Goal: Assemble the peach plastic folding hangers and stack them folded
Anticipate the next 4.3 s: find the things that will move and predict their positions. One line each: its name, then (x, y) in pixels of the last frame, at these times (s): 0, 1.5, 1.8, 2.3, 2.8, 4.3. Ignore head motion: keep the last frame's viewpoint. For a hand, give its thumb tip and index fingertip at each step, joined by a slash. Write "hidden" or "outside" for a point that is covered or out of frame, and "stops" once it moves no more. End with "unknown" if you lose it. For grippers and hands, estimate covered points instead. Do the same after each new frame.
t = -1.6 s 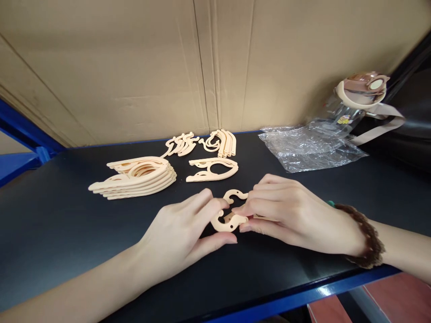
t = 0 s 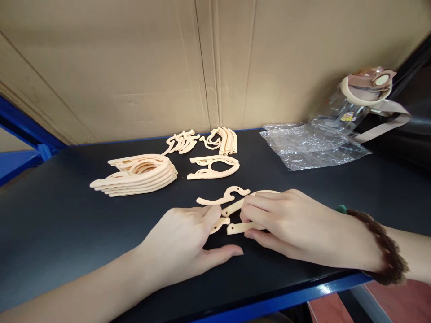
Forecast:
peach plastic folding hanger body: (251, 211) (255, 199) (254, 197) (255, 194) (255, 195) (252, 202)
left hand: (240, 246)/(213, 232) (233, 230)/(209, 227) (232, 230)/(209, 228) (232, 227)/(213, 228) (233, 228)/(214, 227) (229, 231)/(209, 225)
right hand: (248, 231)/(254, 231) (251, 220)/(254, 232) (246, 222)/(255, 230) (253, 214)/(257, 225) (250, 214)/(257, 224) (242, 229)/(251, 228)

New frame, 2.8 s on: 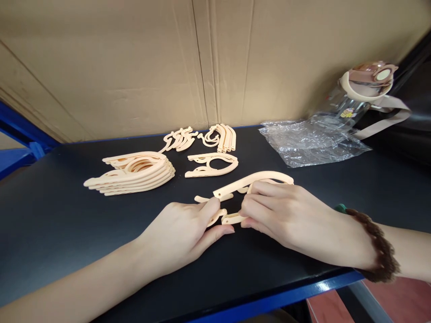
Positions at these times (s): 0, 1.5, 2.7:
right hand: (249, 212)/(256, 222) (240, 228)/(249, 227) (243, 221)/(247, 224)

